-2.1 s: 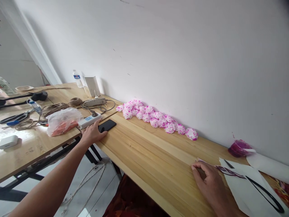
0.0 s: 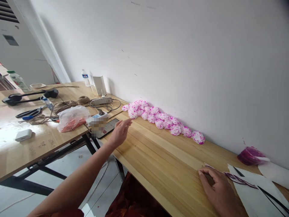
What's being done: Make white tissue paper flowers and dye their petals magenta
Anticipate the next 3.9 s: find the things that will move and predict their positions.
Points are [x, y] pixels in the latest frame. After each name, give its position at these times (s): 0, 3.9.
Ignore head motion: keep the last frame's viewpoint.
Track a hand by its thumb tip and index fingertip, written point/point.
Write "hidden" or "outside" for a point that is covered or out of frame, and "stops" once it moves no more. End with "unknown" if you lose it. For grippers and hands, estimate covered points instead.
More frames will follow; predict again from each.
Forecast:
left hand: [128, 126]/[132, 120] [224, 180]/[227, 185]
right hand: [201, 172]/[201, 173] [268, 211]/[267, 204]

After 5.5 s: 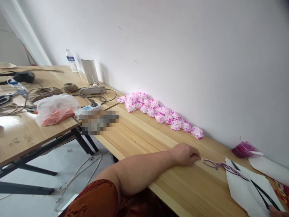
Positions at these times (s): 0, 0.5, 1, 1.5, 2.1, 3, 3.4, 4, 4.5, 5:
white tissue paper sheet: hidden hidden hidden [235, 166] [220, 159] [191, 168] [189, 181] [192, 190] [191, 194] [191, 199]
left hand: [198, 159]/[200, 160] [199, 160]/[200, 161] [198, 158]/[201, 162] [196, 140]/[195, 137] [193, 163]/[189, 160] [171, 161]/[171, 156] [176, 174]/[178, 170] [173, 184]/[179, 183] [172, 210]/[186, 202] outside/[184, 210]

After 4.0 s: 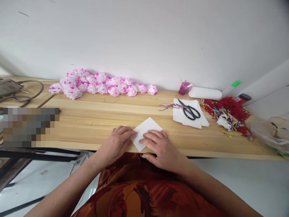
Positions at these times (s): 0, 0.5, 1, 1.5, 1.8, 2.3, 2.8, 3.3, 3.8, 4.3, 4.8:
white tissue paper sheet: [146, 132] [147, 135] [146, 138] stops
left hand: [131, 137]/[137, 134] [135, 153]/[142, 142] [137, 156]/[141, 147] [135, 154]/[140, 152] [135, 155]/[141, 153] [135, 157]/[139, 154] [136, 156]/[137, 154] [137, 155]/[136, 155] [137, 154]/[135, 156] [136, 153]/[138, 153] [136, 154]/[139, 153]
right hand: [145, 154]/[142, 143] [153, 155]/[151, 152] [159, 155]/[155, 153] [155, 155]/[151, 155] [155, 156]/[151, 156] [155, 156]/[154, 157] [155, 157]/[155, 157] [155, 155]/[158, 159] [155, 154]/[159, 159] [155, 153]/[155, 156] [154, 154]/[156, 157]

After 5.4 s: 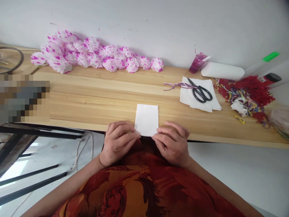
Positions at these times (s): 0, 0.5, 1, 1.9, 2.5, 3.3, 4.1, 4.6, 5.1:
right hand: [156, 136]/[155, 138] [156, 136]/[156, 139] [156, 135]/[153, 135] [156, 137]/[155, 139] [157, 137]/[156, 140] [158, 137]/[160, 142] [158, 137]/[155, 137] [158, 138]/[157, 140] [159, 138]/[159, 142]

